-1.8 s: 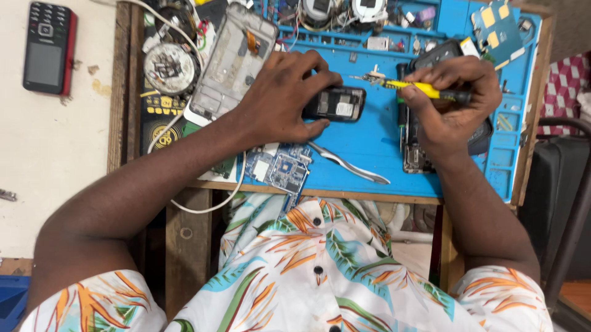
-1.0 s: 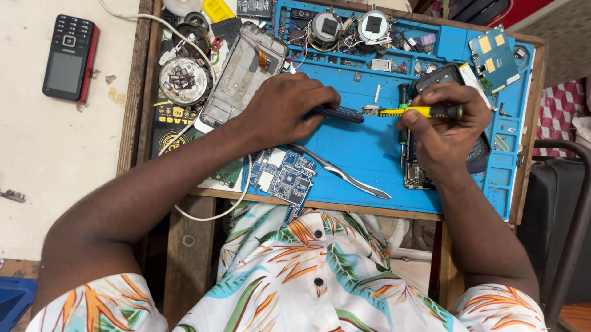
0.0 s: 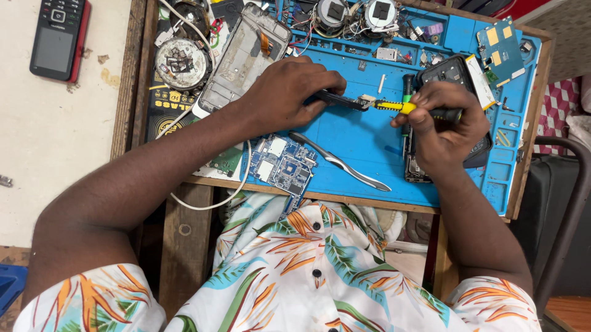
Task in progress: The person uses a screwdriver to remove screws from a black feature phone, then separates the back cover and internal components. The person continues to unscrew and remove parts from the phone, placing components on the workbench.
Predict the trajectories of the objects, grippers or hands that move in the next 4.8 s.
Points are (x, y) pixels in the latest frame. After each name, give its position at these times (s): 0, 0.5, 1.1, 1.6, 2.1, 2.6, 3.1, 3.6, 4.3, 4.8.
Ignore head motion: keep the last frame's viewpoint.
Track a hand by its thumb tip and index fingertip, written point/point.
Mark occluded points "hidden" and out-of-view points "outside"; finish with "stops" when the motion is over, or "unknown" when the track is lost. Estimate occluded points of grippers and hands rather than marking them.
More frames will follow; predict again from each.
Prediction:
yellow and black screwdriver: (409, 109) (389, 120) (402, 116) (406, 119) (420, 114) (422, 111) (405, 116) (410, 115) (405, 124) (416, 133)
left hand: (322, 105)/(336, 89) (321, 107)/(336, 92) (320, 106)/(335, 92) (322, 105)/(337, 90) (319, 106)/(334, 90) (321, 107)/(335, 90) (321, 107)/(336, 90) (337, 122)/(337, 95) (344, 122)/(337, 98) (343, 122)/(339, 99)
right hand: (417, 112)/(425, 100) (383, 129)/(401, 118) (401, 119)/(425, 104) (403, 122)/(430, 112) (426, 118)/(450, 104) (429, 114)/(452, 102) (404, 118)/(430, 110) (415, 114)/(435, 104) (405, 129)/(421, 120) (421, 137)/(435, 129)

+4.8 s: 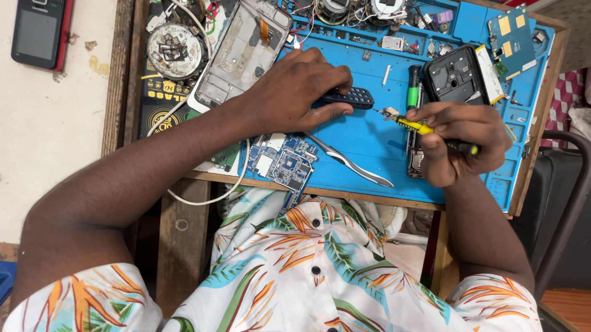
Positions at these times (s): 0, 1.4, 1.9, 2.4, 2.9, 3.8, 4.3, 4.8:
black feature phone: (340, 97) (337, 97) (338, 95) (339, 97) (338, 97) (331, 101) (327, 106) (329, 106)
yellow and black screwdriver: (424, 129) (404, 122) (415, 119) (414, 117) (404, 124) (399, 125) (447, 113) (413, 134)
left hand: (346, 116)/(341, 92) (346, 117)/(340, 91) (345, 115)/(338, 90) (345, 117)/(338, 93) (345, 118)/(337, 93) (338, 132)/(337, 101) (322, 132)/(349, 96) (337, 141)/(355, 94)
right hand: (429, 134)/(443, 126) (402, 128)/(421, 120) (419, 123)/(440, 112) (416, 119)/(435, 111) (399, 126)/(422, 117) (395, 127)/(442, 101) (446, 115)/(470, 111) (389, 134)/(391, 124)

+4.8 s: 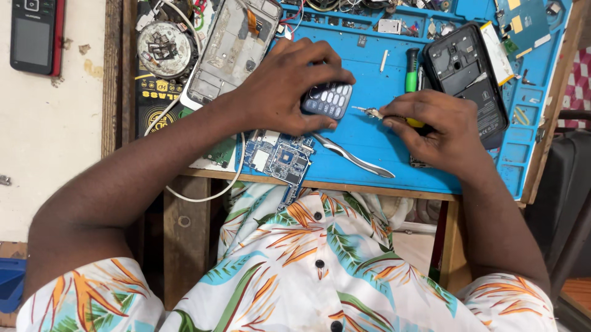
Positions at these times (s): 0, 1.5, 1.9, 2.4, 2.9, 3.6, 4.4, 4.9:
black feature phone: (321, 96) (350, 82) (364, 82) (361, 84) (358, 77) stops
yellow and black screwdriver: (413, 122) (403, 119) (408, 119) (418, 116) (406, 120) (402, 136) (392, 116) (395, 112)
left hand: (332, 133)/(349, 82) (327, 124)/(364, 128) (316, 119)/(366, 128) (323, 131)/(364, 131) (333, 129)/(364, 125) (336, 128)/(367, 124) (360, 114)/(366, 24) (338, 111)/(378, 34)
right hand: (388, 123)/(389, 112) (397, 120)/(390, 115) (407, 123)/(400, 116) (411, 129)/(399, 120) (402, 133)/(396, 118) (388, 147)/(381, 120) (386, 119)/(383, 109) (392, 117)/(384, 105)

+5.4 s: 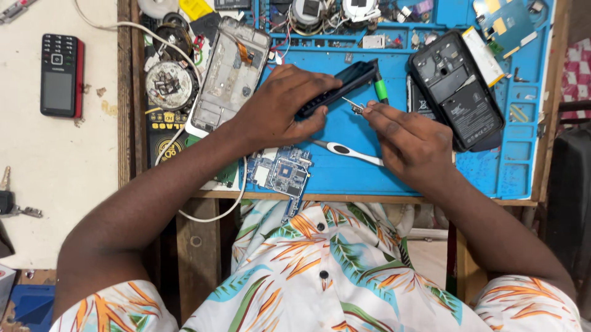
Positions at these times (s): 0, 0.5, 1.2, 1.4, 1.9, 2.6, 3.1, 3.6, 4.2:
yellow and black screwdriver: (379, 121) (372, 118) (371, 124) (370, 124) (371, 125) (379, 131) (382, 138) (394, 129) (389, 115)
right hand: (383, 129)/(368, 113) (376, 126)/(361, 110) (380, 131)/(357, 115) (378, 133)/(356, 117) (378, 133)/(357, 117) (379, 144)/(356, 121) (375, 149)/(354, 124) (386, 145)/(367, 117) (392, 129)/(374, 107)

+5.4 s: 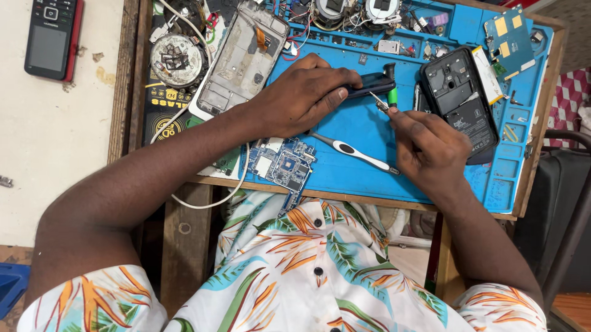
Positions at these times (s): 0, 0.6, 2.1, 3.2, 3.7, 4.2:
yellow and black screwdriver: (397, 118) (406, 123) (417, 121) (412, 132) (389, 133) (383, 136)
left hand: (347, 97)/(359, 84) (347, 109)/(356, 86) stops
right hand: (402, 123)/(392, 110) (407, 125)/(409, 123) (417, 123)/(419, 120) (409, 131)/(408, 130) (383, 131)/(386, 132) (384, 147)/(376, 137)

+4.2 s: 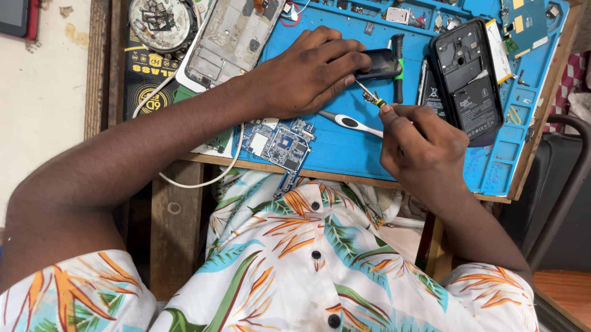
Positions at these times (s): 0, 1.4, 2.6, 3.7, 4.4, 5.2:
left hand: (350, 83)/(364, 63) (353, 80)/(364, 63) (354, 87)/(375, 55) (355, 82)/(373, 57) (352, 97)/(375, 60) (356, 89)/(375, 59)
right hand: (391, 126)/(384, 114) (389, 107)/(396, 108) (392, 119)/(390, 108) (390, 124)/(393, 113) (388, 124)/(394, 119) (393, 123)/(390, 111)

